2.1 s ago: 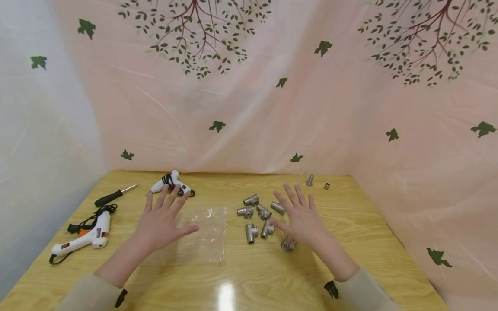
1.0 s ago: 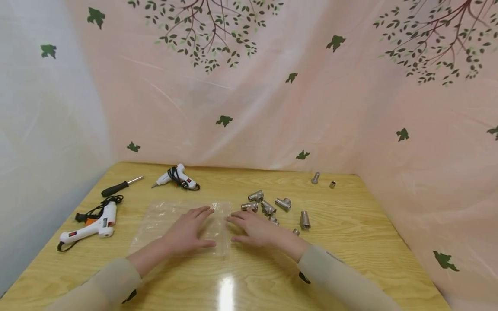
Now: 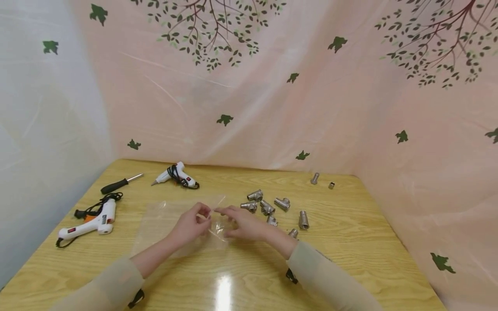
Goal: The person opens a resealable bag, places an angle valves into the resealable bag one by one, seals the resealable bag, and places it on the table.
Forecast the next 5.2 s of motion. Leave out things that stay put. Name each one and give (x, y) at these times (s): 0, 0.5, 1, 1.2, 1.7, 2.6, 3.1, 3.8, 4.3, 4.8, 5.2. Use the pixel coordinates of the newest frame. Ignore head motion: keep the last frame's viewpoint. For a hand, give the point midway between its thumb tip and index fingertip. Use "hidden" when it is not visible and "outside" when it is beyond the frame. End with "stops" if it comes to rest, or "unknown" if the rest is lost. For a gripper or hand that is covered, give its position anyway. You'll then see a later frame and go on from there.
clear resealable plastic bag: (184, 227) (186, 224) (187, 225) (188, 225) (192, 231) (193, 237) stops
metal angle valve: (248, 224) (248, 224) (248, 224) (248, 224) (248, 224) (248, 224) (257, 221) (226, 231) (214, 233) stops
right hand: (220, 222) (229, 219) (225, 221) (228, 221) (230, 224) (251, 226) (249, 224) (221, 232) (228, 229) (265, 229) (288, 236)

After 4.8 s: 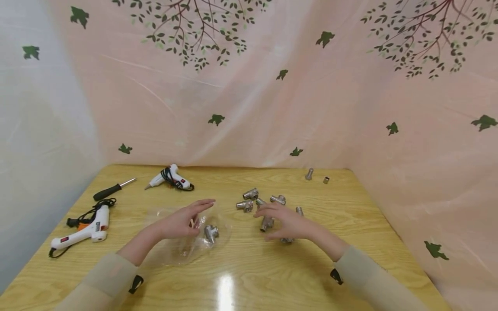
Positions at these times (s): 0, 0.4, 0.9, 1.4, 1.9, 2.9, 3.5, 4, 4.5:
metal angle valve: (287, 239) (287, 239) (285, 238) (285, 238) (264, 226) (220, 232) (218, 238) stops
right hand: (260, 227) (284, 233) (288, 238) (283, 238) (261, 228) (219, 229) (228, 222) (265, 214) (294, 216)

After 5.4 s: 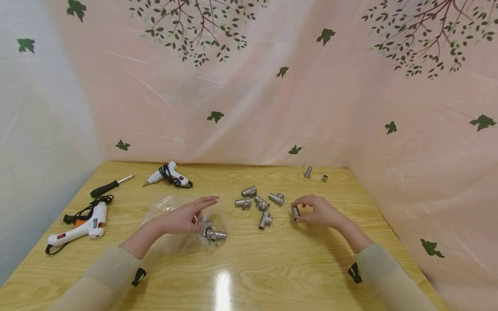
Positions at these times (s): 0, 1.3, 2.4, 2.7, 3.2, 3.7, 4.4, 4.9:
metal angle valve: (296, 213) (224, 223) (214, 220) stops
right hand: (294, 213) (223, 223) (221, 218) (232, 216) (261, 216) (268, 220) stops

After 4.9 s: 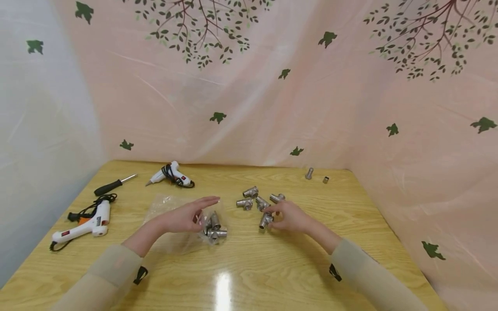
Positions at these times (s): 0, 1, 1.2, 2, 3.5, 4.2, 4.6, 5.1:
metal angle valve: (266, 221) (228, 223) (219, 225) (207, 229) hidden hidden hidden hidden
right hand: (265, 219) (228, 220) (220, 221) (212, 226) (277, 197) (278, 201) (278, 202) (273, 199)

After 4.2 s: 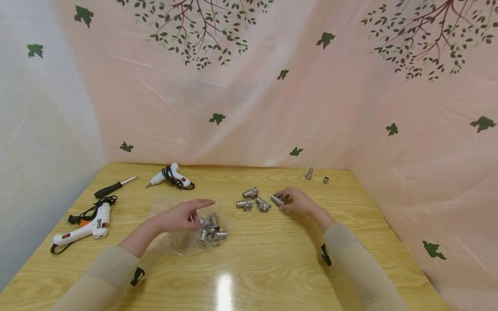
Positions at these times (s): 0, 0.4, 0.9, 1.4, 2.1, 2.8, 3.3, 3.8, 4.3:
metal angle valve: (279, 200) (279, 201) (274, 198) (261, 200) (222, 223) (210, 221) hidden hidden hidden
right hand: (277, 202) (278, 202) (273, 200) (261, 202) (223, 226) (214, 220) (224, 216) (247, 206) (263, 203)

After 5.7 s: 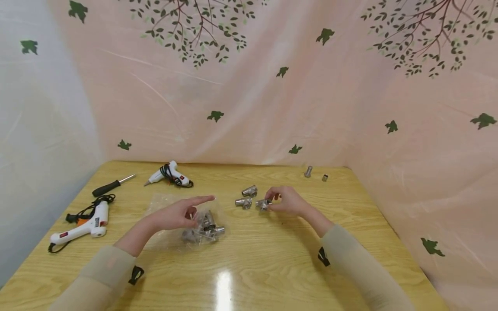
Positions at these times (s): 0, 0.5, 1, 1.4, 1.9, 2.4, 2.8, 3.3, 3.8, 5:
metal angle valve: (264, 204) (253, 207) (229, 215) (212, 227) (204, 234) hidden hidden hidden hidden hidden
right hand: (267, 203) (258, 207) (233, 216) (219, 223) (211, 231) (214, 225) (232, 214) (250, 203) (248, 201) (239, 209)

